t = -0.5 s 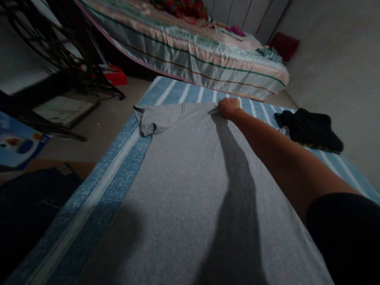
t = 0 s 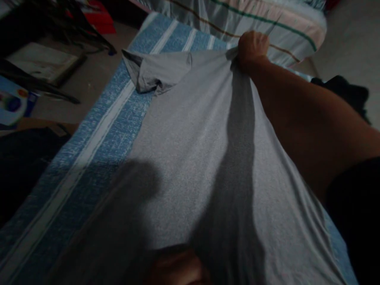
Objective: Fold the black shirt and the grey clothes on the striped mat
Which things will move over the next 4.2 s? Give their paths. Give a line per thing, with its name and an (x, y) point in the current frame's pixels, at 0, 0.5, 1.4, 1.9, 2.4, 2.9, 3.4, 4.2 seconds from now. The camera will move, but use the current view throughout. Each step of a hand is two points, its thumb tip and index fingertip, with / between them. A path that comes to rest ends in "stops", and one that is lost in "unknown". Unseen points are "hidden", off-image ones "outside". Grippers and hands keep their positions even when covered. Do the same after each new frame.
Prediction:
grey T-shirt: (205, 162) (204, 160) (244, 197) (248, 205) (252, 207) (251, 201) (256, 204) (251, 195)
right hand: (240, 46)/(245, 56) (242, 61)/(243, 54) outside outside outside outside outside outside

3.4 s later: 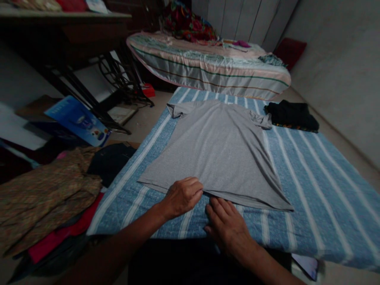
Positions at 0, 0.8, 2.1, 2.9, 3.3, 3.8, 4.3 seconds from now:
left hand: (201, 190)/(201, 195) (202, 192)/(201, 195) (205, 195)/(200, 196) (209, 195)/(208, 191) (217, 207)/(210, 190) (218, 213)/(211, 189) (218, 215)/(212, 189)
right hand: (210, 225)/(207, 208) (237, 235)/(224, 226) (229, 241)/(217, 240) (229, 249)/(217, 274) (230, 258)/(220, 283) outside (237, 234)/(228, 227)

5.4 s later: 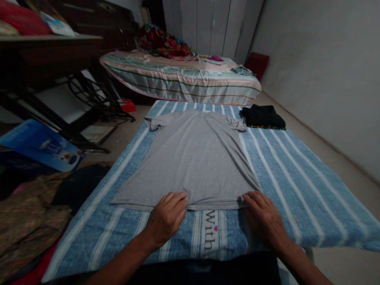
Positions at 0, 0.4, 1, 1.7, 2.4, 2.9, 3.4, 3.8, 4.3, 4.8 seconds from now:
left hand: (183, 208)/(189, 206) (184, 210)/(190, 209) (184, 210)/(189, 211) (180, 213)/(183, 211) (183, 209)/(183, 217) (189, 197)/(188, 202) (206, 203)/(211, 186) (206, 205)/(212, 186) (207, 206)/(212, 185) (236, 202)/(237, 185)
right hand: (249, 207)/(242, 198) (237, 210)/(223, 199) (228, 208)/(223, 211) (217, 211)/(215, 206) (215, 214)/(209, 214) (215, 215)/(210, 216) (220, 210)/(213, 209) (250, 202)/(249, 207) (251, 206)/(249, 209) (252, 201)/(249, 204)

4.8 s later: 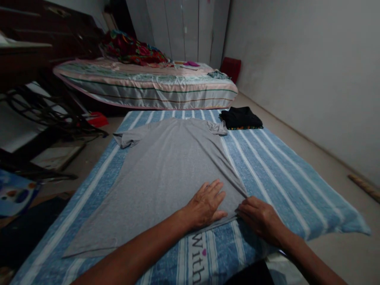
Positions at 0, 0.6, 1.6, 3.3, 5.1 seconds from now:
grey T-shirt: (171, 173) (169, 171) (169, 163) (170, 154) (169, 161)
left hand: (225, 216)/(225, 196) (225, 218)/(224, 197) (234, 209)/(235, 193) (235, 205)/(240, 199) (237, 222)/(243, 208)

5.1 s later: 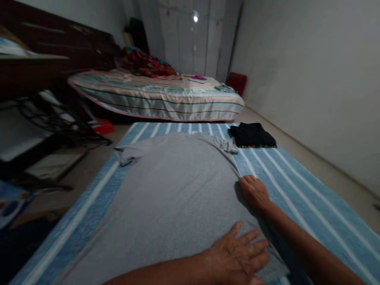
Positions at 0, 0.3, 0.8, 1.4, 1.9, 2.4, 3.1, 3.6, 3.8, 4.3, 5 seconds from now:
grey T-shirt: (177, 194) (171, 205) (168, 219) (168, 219) (172, 191) (179, 190) (182, 192) (182, 199) (182, 203) (180, 226) (177, 237)
left hand: outside/(268, 260) (253, 272)/(258, 265) (252, 282)/(257, 270) (164, 235)/(169, 229) (134, 172)/(132, 173) (127, 169)/(128, 169) (129, 170)/(133, 166) (125, 196)/(121, 187) (119, 200)/(122, 190) (105, 247)/(100, 245) outside
right hand: (243, 184)/(241, 185) (231, 188)/(229, 187) (228, 209)/(231, 196) (176, 208)/(174, 208) (108, 279)/outside (107, 278)/(105, 283) outside outside outside outside outside

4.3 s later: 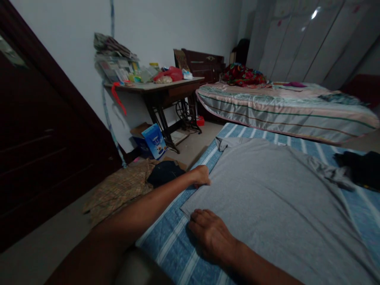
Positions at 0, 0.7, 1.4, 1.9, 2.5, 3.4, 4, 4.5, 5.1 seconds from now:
left hand: (209, 185)/(207, 182) (196, 191)/(193, 191) (196, 199)/(195, 191) stops
right hand: (197, 236)/(190, 232) (186, 226)/(189, 225) (251, 266)/(247, 271) (213, 237)/(212, 237) (208, 238)/(209, 238) (244, 254)/(245, 258) (251, 268)/(251, 269) (257, 274)/(258, 273) (258, 276)/(257, 274)

